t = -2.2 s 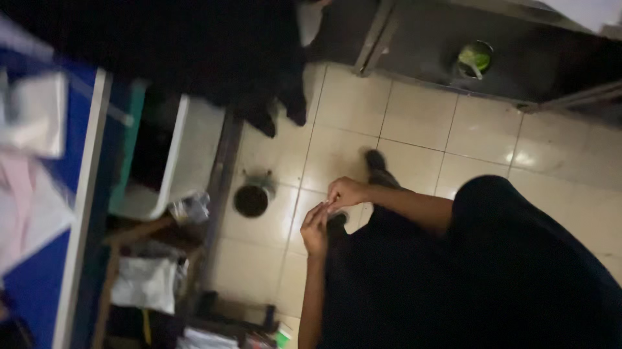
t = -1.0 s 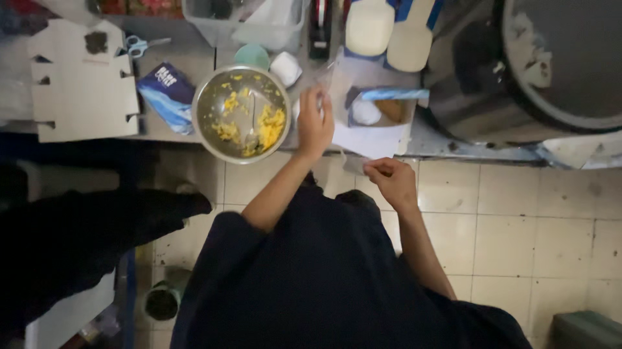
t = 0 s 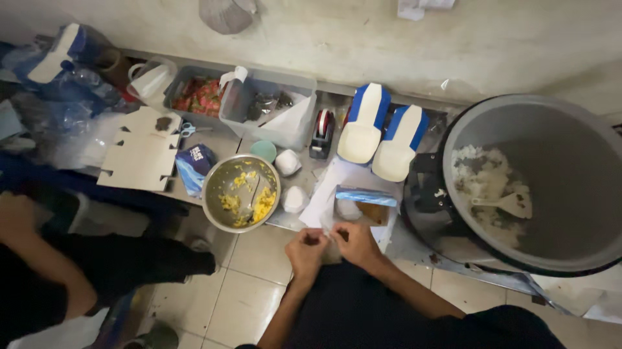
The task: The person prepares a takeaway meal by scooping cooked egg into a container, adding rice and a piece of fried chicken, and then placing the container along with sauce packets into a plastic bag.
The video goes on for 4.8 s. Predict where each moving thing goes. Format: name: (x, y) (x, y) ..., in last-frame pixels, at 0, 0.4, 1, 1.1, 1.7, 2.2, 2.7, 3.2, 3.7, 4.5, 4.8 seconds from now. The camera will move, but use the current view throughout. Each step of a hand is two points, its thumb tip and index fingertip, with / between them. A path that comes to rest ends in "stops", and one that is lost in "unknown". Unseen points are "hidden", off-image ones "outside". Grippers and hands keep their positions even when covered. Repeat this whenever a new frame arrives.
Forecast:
small clear plastic bag: (328, 238) (327, 240) (308, 236) (299, 233) (236, 218) (176, 215) (170, 219) (192, 220) (199, 219) (209, 210) (212, 201)
metal spoon: (253, 197) (253, 197) (253, 197) (253, 197) (253, 197) (249, 199) (259, 203) (267, 198) (273, 210) (264, 201) (251, 191)
left hand: (325, 235)/(320, 230) (325, 230)/(318, 231) (317, 240)/(303, 221) (307, 237)/(294, 220) (242, 226)/(238, 207) (194, 216)/(177, 201) (171, 223)/(180, 209) (193, 224)/(202, 213) (206, 225)/(205, 212) (216, 221)/(210, 202) (222, 208)/(215, 187)
right hand: (332, 234)/(333, 232) (332, 240)/(335, 233) (313, 232)/(317, 225) (305, 237)/(303, 225) (231, 234)/(230, 228) (240, 186)/(239, 187) (252, 190)/(252, 191) (252, 190)/(254, 187) (264, 201)/(262, 202) (246, 183)/(252, 183) (227, 173)/(231, 174)

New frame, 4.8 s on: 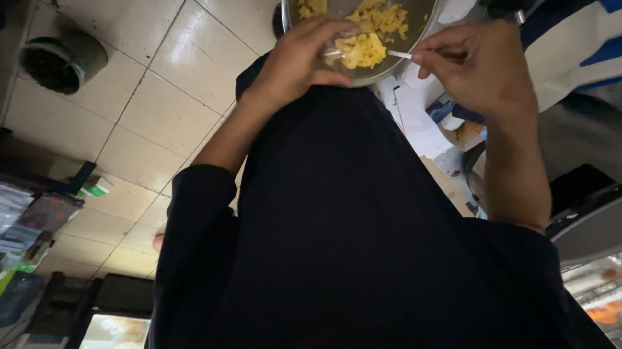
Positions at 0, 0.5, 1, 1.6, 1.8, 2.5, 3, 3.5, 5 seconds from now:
small clear plastic bag: (337, 53) (370, 36) (350, 41) (286, 53) (286, 54) (316, 49) (342, 35) (352, 26) (368, 29)
metal spoon: (391, 53) (403, 49) (394, 45) (368, 48) (359, 52) (370, 53) (376, 51) (405, 45) (397, 1)
left hand: (352, 84)/(355, 26) (389, 67)/(394, 2) (374, 71)/(371, 19) (304, 72)/(296, 36) (306, 72)/(296, 35) (330, 73)/(326, 23) (364, 62)/(360, 1) (377, 63)/outside (364, 30)/(369, 18)
right hand: (416, 50)/(418, 49) (421, 72)/(420, 66) (440, 89)/(439, 87) (379, 58)/(373, 55) (368, 66)/(365, 62) (387, 58)/(385, 57) (404, 89)/(393, 84) (431, 96)/(433, 85) (425, 10)/(427, 3)

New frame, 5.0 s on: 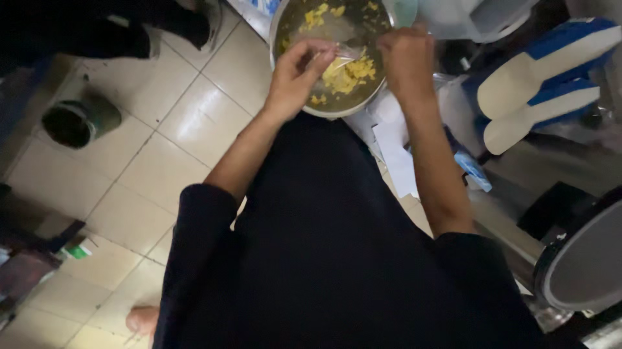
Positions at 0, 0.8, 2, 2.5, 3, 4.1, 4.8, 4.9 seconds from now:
small clear plastic bag: (337, 64) (400, 182) (433, 170) (425, 172) stops
metal spoon: (362, 50) (342, 60) stops
blue printed takeaway box: (445, 156) (445, 156) (445, 156) (443, 160) (431, 157) (431, 157) (435, 163) (432, 163)
left hand: (331, 58)/(335, 50) (421, 187)/(425, 184) unknown
right hand: (380, 47)/(380, 41) (429, 191)/(428, 189) (465, 175)/(475, 174) (470, 188)/(493, 194) (478, 184)/(506, 182) (439, 229)/(436, 219) (464, 187)/(476, 177) (461, 187)/(474, 176)

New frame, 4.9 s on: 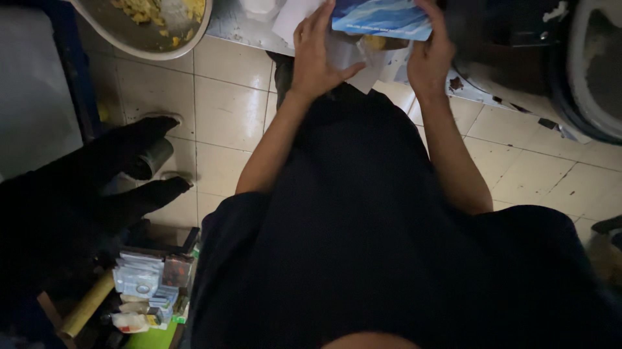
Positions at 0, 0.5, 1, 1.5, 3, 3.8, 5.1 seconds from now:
blue printed takeaway box: (380, 21) (376, 24) (382, 21) (380, 18) outside (408, 6) outside
left hand: (357, 61)/(330, 3) (360, 28)/(328, 7) (364, 52)/(351, 11) (365, 46)/(352, 6) (362, 34)/(369, 24) (366, 36)/(372, 19) (117, 13)/outside
right hand: (419, 30)/(420, 3) (377, 64)/(397, 17) (403, 21)/(422, 4) (383, 41)/(405, 11) unknown

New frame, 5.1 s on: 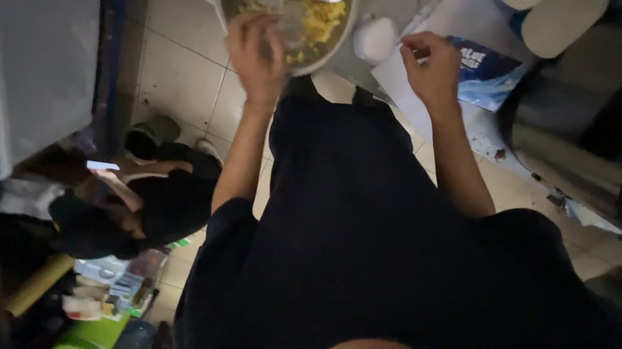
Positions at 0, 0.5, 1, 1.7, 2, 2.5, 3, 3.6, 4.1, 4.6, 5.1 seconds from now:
small clear plastic bag: (420, 21) (406, 14) (351, 35) (383, 98) (392, 105) (421, 90) (412, 84) (404, 85) (360, 71) (311, 51) outside
left hand: (274, 36)/(273, 21) (185, 17)/(176, 4) (338, 33)/(354, 9) (387, 84)/(384, 81) (395, 90)/(393, 86) (403, 85)/(400, 79) (409, 91)/(401, 77) (400, 95)/(401, 54) (368, 75)/(368, 36) (315, 52)/(318, 17) outside
right hand: (406, 49)/(407, 43) (411, 11)/(422, 4) (364, 47)/(359, 41) (389, 97)/(398, 84) (407, 98)/(406, 93) (445, 90)/(447, 87) (412, 93)/(422, 68) (408, 93)/(412, 78) (366, 85)/(361, 73) (297, 75)/(297, 53) outside

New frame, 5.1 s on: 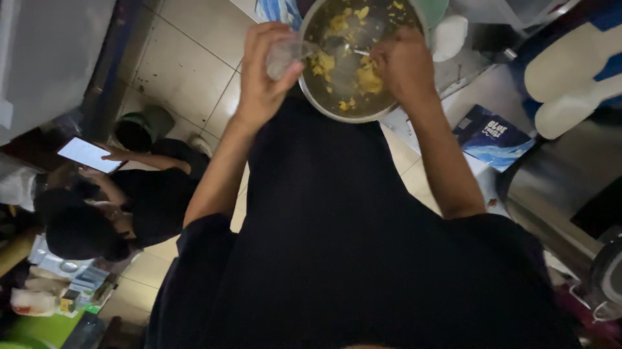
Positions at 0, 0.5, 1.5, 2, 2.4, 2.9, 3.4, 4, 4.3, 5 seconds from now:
small clear plastic bag: (288, 56) (291, 68) (293, 62) (303, 71) (334, 67) (364, 59) (304, 51) (292, 59) stops
metal spoon: (352, 49) (364, 62) (388, 85) (381, 97) (400, 76) (395, 59) (377, 73) (363, 85) (362, 80) (358, 71)
left hand: (308, 66)/(298, 40) (299, 74)/(299, 58) (304, 72)/(304, 49) (314, 88)/(308, 56) (344, 89)/(341, 47) (376, 79)/(375, 32) (320, 68)/(318, 36) (309, 72)/(306, 43) (307, 74)/(303, 41) (308, 74)/(303, 49)
right hand: (376, 52)/(380, 46) (376, 45)/(382, 43) (398, 84)/(394, 81) (394, 91)/(395, 93) (417, 72)/(418, 78) (410, 81)/(411, 72) (418, 52)/(410, 44) (369, 78)/(369, 76) (373, 72)/(373, 72) (366, 77)/(359, 70)

